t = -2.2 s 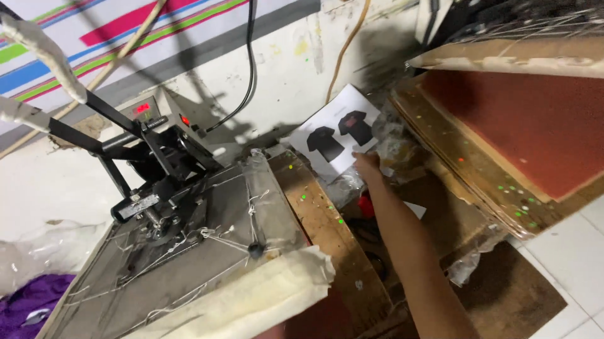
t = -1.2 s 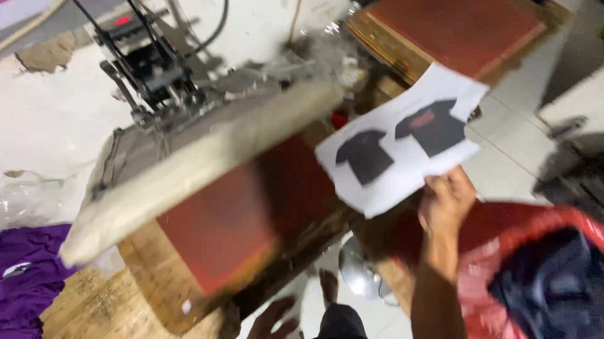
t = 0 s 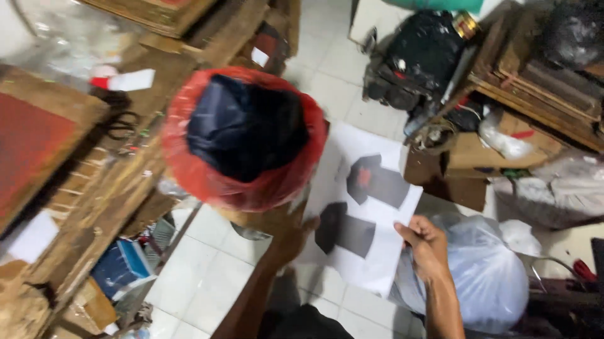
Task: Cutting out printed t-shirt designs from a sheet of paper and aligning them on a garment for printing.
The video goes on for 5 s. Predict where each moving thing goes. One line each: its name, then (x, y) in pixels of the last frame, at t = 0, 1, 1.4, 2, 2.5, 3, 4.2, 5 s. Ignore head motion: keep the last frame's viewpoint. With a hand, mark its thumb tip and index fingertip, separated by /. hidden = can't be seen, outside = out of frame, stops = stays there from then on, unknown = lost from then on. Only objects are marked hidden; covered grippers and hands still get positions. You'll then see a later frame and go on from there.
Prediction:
white paper sheet with printed t-shirt designs: (357, 205) (431, 5) outside outside outside outside outside outside
left hand: (318, 217)/(307, 190) (421, 13)/(415, 14) outside outside outside outside outside outside
right hand: (396, 226)/(408, 236) outside outside outside outside outside outside outside

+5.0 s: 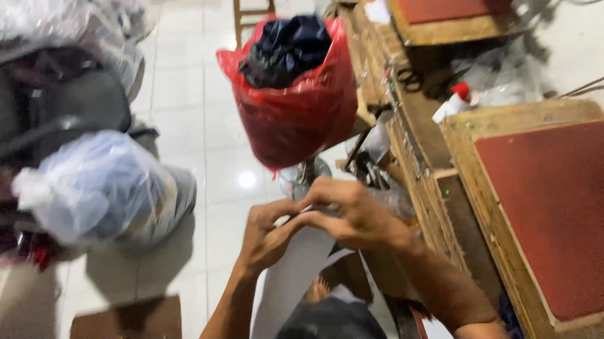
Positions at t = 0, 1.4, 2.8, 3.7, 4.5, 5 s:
white paper sheet with printed t-shirt designs: (294, 268) outside outside outside outside outside
left hand: (317, 214)/(313, 217) outside outside outside outside outside
right hand: (297, 217)/(300, 211) outside outside outside outside outside

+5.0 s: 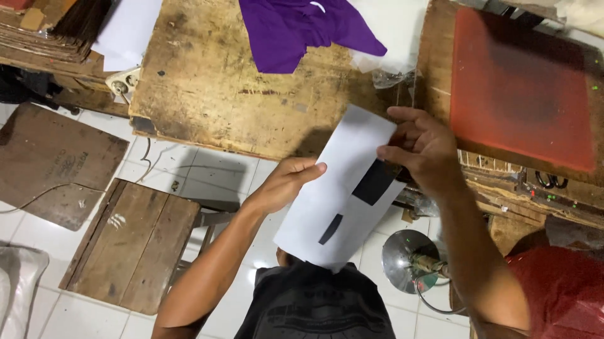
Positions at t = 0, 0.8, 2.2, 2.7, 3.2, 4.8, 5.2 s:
white paper sheet with printed t-shirt designs: (342, 188) (371, 173) (325, 120) (325, 120) (325, 120) (315, 75) (318, 118)
large black scissors: (550, 179) hidden hidden (574, 152) hidden hidden (392, 164)
left hand: (316, 165)/(322, 175) (287, 167)/(298, 175) unknown
right hand: (376, 152)/(390, 110) (439, 122)/(436, 117) (589, 206)/(597, 204) (573, 158)/(578, 156) (558, 159)/(562, 153) (507, 227)/(502, 231) (397, 194)/(393, 198)

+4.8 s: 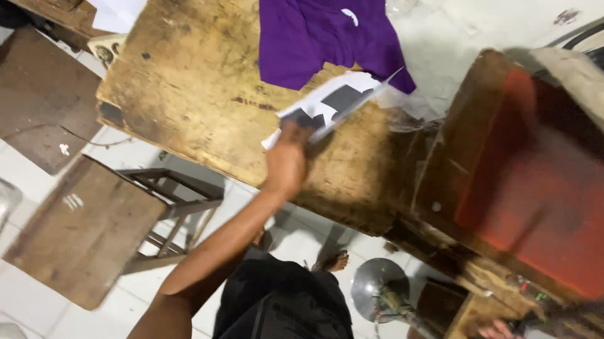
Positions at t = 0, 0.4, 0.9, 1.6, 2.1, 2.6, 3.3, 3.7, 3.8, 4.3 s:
white paper sheet with printed t-shirt designs: (330, 105) (321, 152) (321, 146) (312, 132) (315, 133) (341, 149) (313, 139) (313, 138) (313, 139) (313, 145)
large black scissors: hidden (391, 246) (370, 241) (332, 226) (339, 236) (341, 250) (358, 181) (341, 245) (322, 248) (321, 224)
left hand: (305, 161)/(313, 136) (309, 187)/(305, 165) (287, 180)/(276, 160) (284, 165)/(262, 136) (297, 176)/(297, 166) (324, 194)/(320, 184) (315, 191)/(306, 176) (317, 186)/(312, 176) (317, 187)/(312, 177) (320, 194)/(311, 181)
right hand: (492, 323)/(485, 323) (382, 277)/(377, 277) (374, 265)/(369, 245) (344, 244)/(337, 231) (350, 267)/(338, 245) (325, 275)/(335, 253) (335, 188)/(360, 182) (348, 254)/(343, 240) (323, 269)/(319, 253) (320, 243)/(321, 231)

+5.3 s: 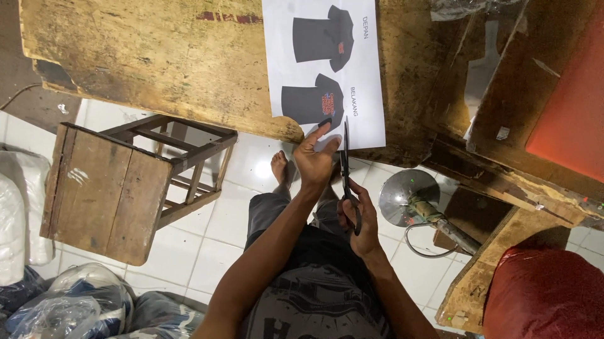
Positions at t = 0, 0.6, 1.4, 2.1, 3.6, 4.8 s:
white paper sheet with printed t-shirt designs: (325, 72) (324, 73) (326, 76) (326, 82) (333, 88) (329, 91)
large black scissors: (347, 175) (346, 175) (348, 171) (349, 165) (353, 138) (353, 116)
left hand: (342, 138)/(330, 122) (341, 138)/(329, 123) (338, 133)/(326, 120) (328, 143)/(317, 119) (330, 151)/(319, 126) (336, 155)/(322, 128)
right hand: (347, 201)/(348, 182) (341, 202)/(346, 183) (343, 195)/(350, 176) (346, 190)/(351, 172) (349, 167)/(348, 152) (351, 147)/(347, 136)

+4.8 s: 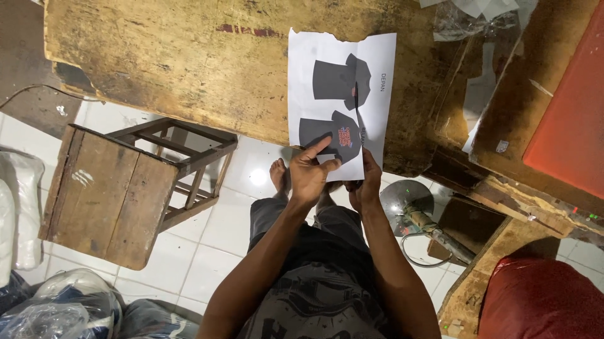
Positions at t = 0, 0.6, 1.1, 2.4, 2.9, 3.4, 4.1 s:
white paper sheet with printed t-shirt designs: (340, 104) (339, 105) (338, 107) (328, 99) (281, 80) (397, 106) outside
large black scissors: (360, 127) (359, 121) (359, 114) (356, 88) (422, 72) (429, 75) (438, 80)
narrow white paper strip with text: hidden hidden hidden hidden (369, 103) (363, 109) (354, 119)
left hand: (344, 164)/(331, 137) (341, 165)/(329, 139) (345, 165)/(334, 139) (330, 159)/(322, 132) (299, 140)/(288, 113) (343, 172)/(333, 153) (367, 178)/(358, 187)
right hand: (357, 157)/(353, 146) (353, 149)/(355, 135) (349, 141)/(351, 126) (354, 104)/(355, 92) (402, 94)/(425, 84) (409, 157)/(421, 144) outside

